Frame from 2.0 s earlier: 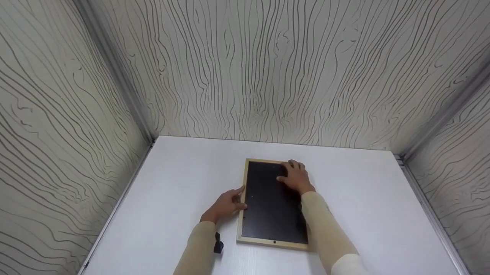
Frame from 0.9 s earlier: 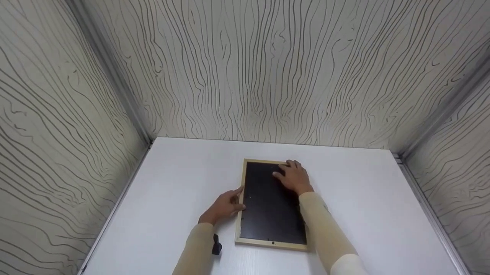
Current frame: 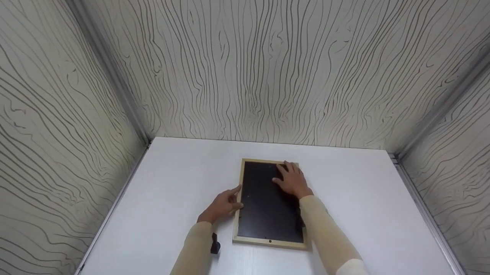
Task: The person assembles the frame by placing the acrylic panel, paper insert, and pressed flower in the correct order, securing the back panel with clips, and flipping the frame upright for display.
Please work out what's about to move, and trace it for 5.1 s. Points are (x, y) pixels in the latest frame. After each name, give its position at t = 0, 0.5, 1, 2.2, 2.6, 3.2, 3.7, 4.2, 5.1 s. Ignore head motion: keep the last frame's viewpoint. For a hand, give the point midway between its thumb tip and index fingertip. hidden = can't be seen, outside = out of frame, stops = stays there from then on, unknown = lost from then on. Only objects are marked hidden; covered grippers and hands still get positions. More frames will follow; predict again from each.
wooden picture frame: (270, 202) (270, 202) (270, 202) (271, 201) (271, 195) (271, 181) (272, 170) (274, 161) (272, 164)
left hand: (248, 202) (248, 201) (248, 201) (247, 204) (247, 199) (247, 191) (248, 183) (249, 181) (244, 186)
right hand: (281, 178) (281, 184) (275, 205) (278, 201) (279, 198) (280, 188) (281, 181) (284, 182) (281, 193)

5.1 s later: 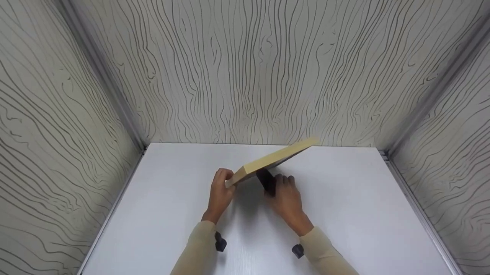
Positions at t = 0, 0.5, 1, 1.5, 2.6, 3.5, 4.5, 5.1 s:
left hand: (240, 187) (238, 188) (237, 188) (246, 196) (268, 203) (239, 181) stops
right hand: (277, 192) (278, 193) (280, 193) (286, 188) (291, 177) (278, 192) (297, 186) (300, 180)

